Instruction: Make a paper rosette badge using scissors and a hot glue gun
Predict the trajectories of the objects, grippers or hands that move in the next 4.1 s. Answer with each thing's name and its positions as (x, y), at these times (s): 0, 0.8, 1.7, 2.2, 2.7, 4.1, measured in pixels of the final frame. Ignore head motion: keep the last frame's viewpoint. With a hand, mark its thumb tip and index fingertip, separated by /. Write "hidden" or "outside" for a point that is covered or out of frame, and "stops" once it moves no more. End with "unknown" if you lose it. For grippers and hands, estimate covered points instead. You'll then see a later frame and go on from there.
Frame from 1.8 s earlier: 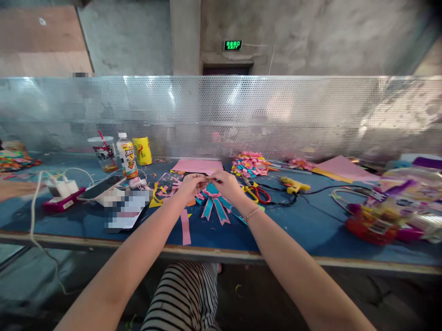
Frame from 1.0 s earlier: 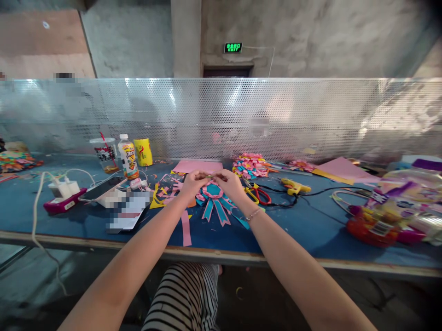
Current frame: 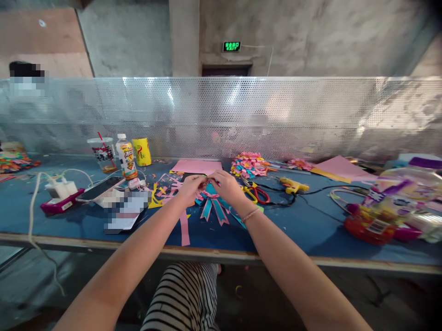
left hand: (209, 178)/(206, 182) (208, 174)/(206, 176) (207, 177)/(207, 180) (207, 175)/(206, 174) (208, 175)/(206, 175) (216, 185)/(212, 182)
right hand: (212, 180)/(205, 180) (210, 177)/(209, 175) (210, 177)/(211, 179) (210, 179)/(208, 178) (211, 178)/(211, 180) (213, 179)/(215, 180)

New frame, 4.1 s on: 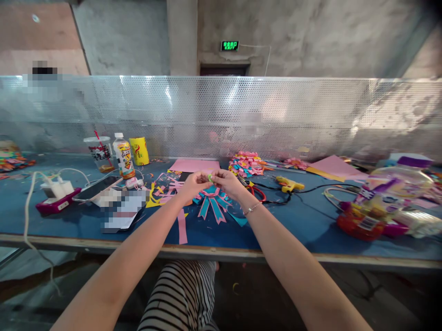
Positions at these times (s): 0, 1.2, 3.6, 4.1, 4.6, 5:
yellow hot glue gun: (289, 184) (289, 184) hidden (282, 180) (275, 168) (239, 166)
small green paper piece: (210, 177) (208, 177) (203, 177) (202, 175) (197, 173) (200, 176)
left hand: (213, 184)/(209, 181) (209, 179)/(207, 178) (203, 179)/(202, 176) (201, 176)/(200, 174) stops

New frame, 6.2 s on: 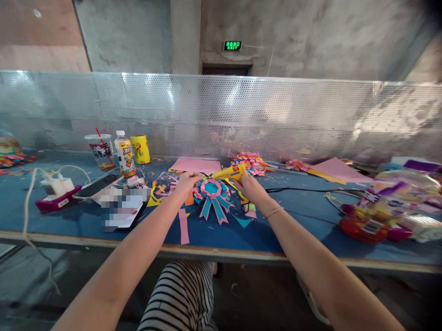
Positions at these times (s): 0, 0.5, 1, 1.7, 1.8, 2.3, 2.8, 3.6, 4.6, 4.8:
pink and blue paper rosette: (212, 192) (212, 192) (212, 192) (211, 193) (211, 193) (215, 186) (219, 177) stops
yellow hot glue gun: (231, 172) (233, 171) (266, 186) (271, 188) stops
small green paper piece: (207, 177) (206, 177) (200, 176) (197, 176) (196, 176) (199, 170) (202, 170) (204, 170) hidden hidden
left hand: (204, 176)/(202, 178) (204, 175)/(203, 177) (199, 175)/(199, 175) (197, 176)/(195, 176) (197, 176)/(194, 176) (199, 169)/(196, 169) (201, 169)/(199, 169) stops
right hand: (234, 180)/(236, 180) (231, 180)/(236, 175) (262, 182)/(269, 177) (214, 191)/(219, 186) (214, 191)/(218, 185) (219, 181)/(223, 169) (226, 174)/(231, 161) stops

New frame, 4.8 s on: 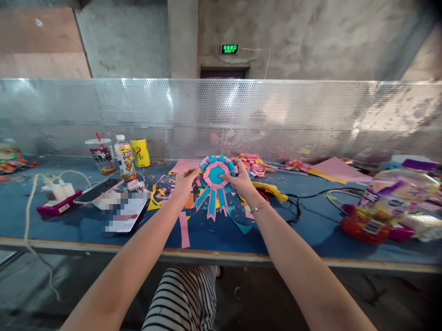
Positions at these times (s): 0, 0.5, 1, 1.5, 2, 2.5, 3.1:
pink and blue paper rosette: (216, 178) (215, 177) (219, 175) (218, 176) (217, 180) (219, 180) (217, 195)
left hand: (201, 169)/(201, 169) (193, 165)/(194, 166) (206, 179)/(203, 174) (200, 172)/(203, 171) (201, 173)/(202, 174) (201, 172)/(202, 172) (206, 191)/(201, 190)
right hand: (222, 175)/(228, 161) (221, 175)/(229, 161) (225, 172)/(232, 160) (224, 174)/(230, 160) (222, 177)/(228, 162) (223, 173)/(225, 165) (217, 189)/(226, 186)

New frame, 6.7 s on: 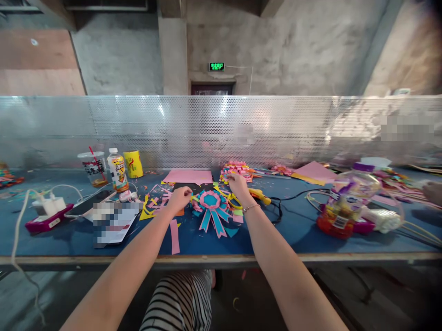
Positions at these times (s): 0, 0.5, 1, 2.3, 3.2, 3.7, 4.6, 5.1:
small green paper piece: hidden hidden (213, 184) (193, 186) (186, 187) hidden hidden hidden
small green paper piece: hidden hidden hidden hidden (235, 211) (237, 217) (195, 187) (193, 188)
left hand: (189, 194)/(193, 193) (189, 191)/(191, 193) (190, 190)/(192, 192) (191, 184)/(192, 185) (184, 189)/(185, 189) (175, 192)/(173, 193) (194, 186)/(195, 184) (194, 188)/(192, 186)
right hand: (229, 181)/(222, 177) (210, 184)/(210, 181) (216, 185)/(210, 183) (193, 185)/(193, 184) (213, 187)/(210, 187) (234, 213)/(241, 214) (194, 186)/(197, 187) (193, 189)/(194, 189)

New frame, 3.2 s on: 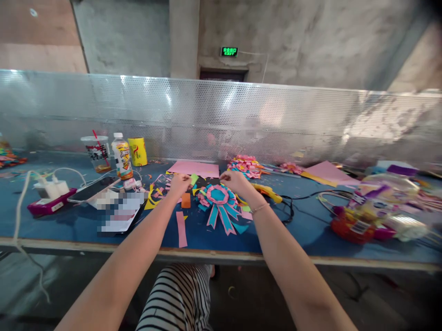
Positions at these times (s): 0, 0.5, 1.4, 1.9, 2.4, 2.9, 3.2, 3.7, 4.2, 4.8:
small green paper piece: (246, 209) (247, 215) (206, 180) stops
left hand: (193, 181)/(193, 182) (182, 184)/(180, 184) (204, 179)/(204, 177) (203, 182)/(201, 180) stops
right hand: (224, 182)/(220, 181) (244, 210)/(251, 211) (205, 180)/(207, 181) (203, 183)/(203, 183) (203, 181)/(204, 180) (205, 178)/(205, 180) (204, 180)/(205, 181) stops

